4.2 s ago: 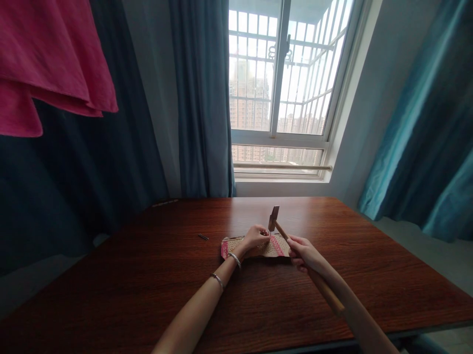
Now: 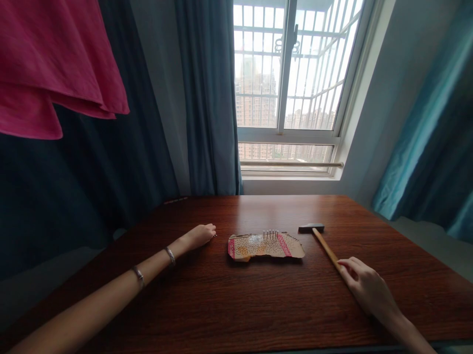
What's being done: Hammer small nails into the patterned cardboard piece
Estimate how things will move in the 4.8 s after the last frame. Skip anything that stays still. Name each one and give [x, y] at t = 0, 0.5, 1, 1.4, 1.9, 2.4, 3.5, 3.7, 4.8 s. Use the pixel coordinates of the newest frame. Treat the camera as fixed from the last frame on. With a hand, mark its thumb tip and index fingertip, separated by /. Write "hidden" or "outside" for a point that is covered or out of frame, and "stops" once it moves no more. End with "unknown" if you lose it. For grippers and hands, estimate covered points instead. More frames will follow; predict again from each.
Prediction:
small dark nail: hidden hidden hidden [273, 254] [272, 257] [283, 232] [278, 236] stops
left hand: [212, 235]/[211, 238] [212, 235]/[213, 237] [259, 239]/[258, 240] [269, 260]/[267, 259] [267, 266]/[264, 267] [267, 246]/[266, 223] [271, 241]/[270, 237] stops
right hand: [343, 269]/[339, 267] [337, 272]/[332, 269] [292, 248]/[288, 250] [278, 257]/[273, 260] [275, 259]/[274, 260] [284, 231]/[284, 232] [281, 236]/[280, 237] [281, 236]/[280, 237] [305, 233]/[304, 228]

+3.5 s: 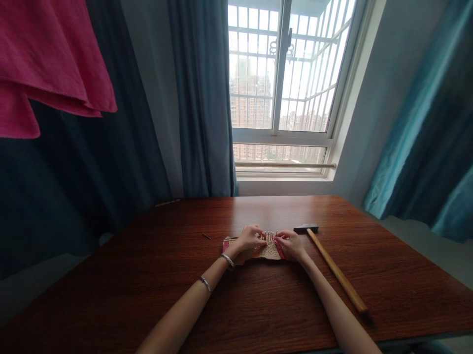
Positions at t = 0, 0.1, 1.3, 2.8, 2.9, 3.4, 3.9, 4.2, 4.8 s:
wooden-handled hammer: [327, 257] [327, 257] [327, 257] [305, 247] [304, 248] [303, 249] [304, 246] [305, 245] [309, 248]
right hand: [277, 237]/[276, 239] [277, 238]/[276, 238] [301, 234]/[299, 229] [297, 238]/[291, 233] [296, 239]/[289, 234] [292, 241]/[286, 235] [297, 237]/[292, 230] [299, 237]/[294, 229] [302, 240]/[298, 232]

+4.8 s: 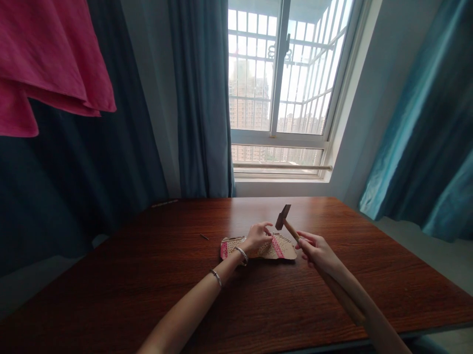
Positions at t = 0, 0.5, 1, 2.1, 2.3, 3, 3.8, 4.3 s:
left hand: [272, 238]/[274, 226] [273, 238]/[274, 227] [273, 238]/[274, 228] [272, 239]/[273, 233] [273, 239]/[273, 238] stops

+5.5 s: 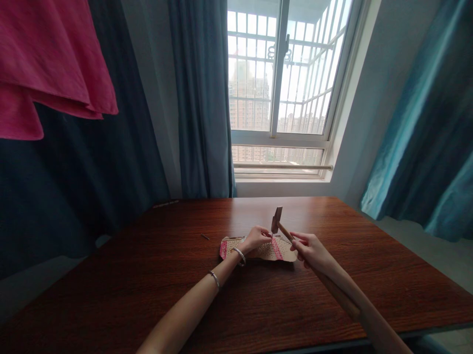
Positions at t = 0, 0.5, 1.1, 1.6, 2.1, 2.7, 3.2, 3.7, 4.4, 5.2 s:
wooden-handled hammer: [300, 249] [298, 244] [301, 245] [299, 250] [302, 245] [302, 247] [303, 247] [311, 247] [319, 251] [322, 251]
left hand: [272, 239]/[273, 240] [272, 240]/[273, 240] [271, 240]/[273, 239] [272, 241]/[273, 240] [271, 240]/[273, 240] [272, 240]/[273, 240] [272, 240]/[272, 240] [271, 240]/[272, 232] [254, 244]/[252, 238] [253, 263]/[250, 237]
right hand: [292, 241]/[288, 232] [292, 236]/[287, 227] [292, 237]/[288, 228] [292, 240]/[288, 231] [294, 237]/[291, 227] [293, 239]/[288, 230] [296, 238]/[294, 229] [306, 240]/[304, 232] [312, 245]/[311, 235] [321, 253]/[319, 248]

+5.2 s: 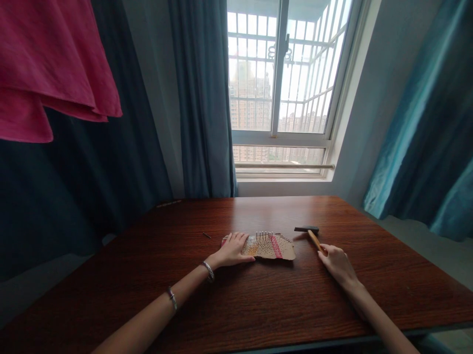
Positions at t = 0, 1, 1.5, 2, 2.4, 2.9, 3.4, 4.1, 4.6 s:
wooden-handled hammer: [321, 250] [320, 250] [322, 251] [323, 252] [324, 253] [325, 254] [327, 259] stops
small dark nail: [207, 236] hidden hidden hidden hidden [242, 227] [265, 252] [273, 233] [272, 234]
left hand: [253, 261]/[251, 236] [217, 229]/[213, 237] [213, 232]/[205, 240] [210, 236]/[206, 238] [207, 236]/[204, 238] [241, 230]/[241, 231] [267, 256]/[266, 259] [257, 241]/[254, 224] [263, 247]/[258, 227]
right hand: [321, 252]/[319, 247] [321, 254]/[319, 250] [322, 256]/[320, 251] [322, 256]/[320, 249] [322, 257]/[319, 250] [308, 249]/[304, 246] [268, 256]/[265, 254] [274, 231]/[274, 231] [275, 232]/[273, 232]

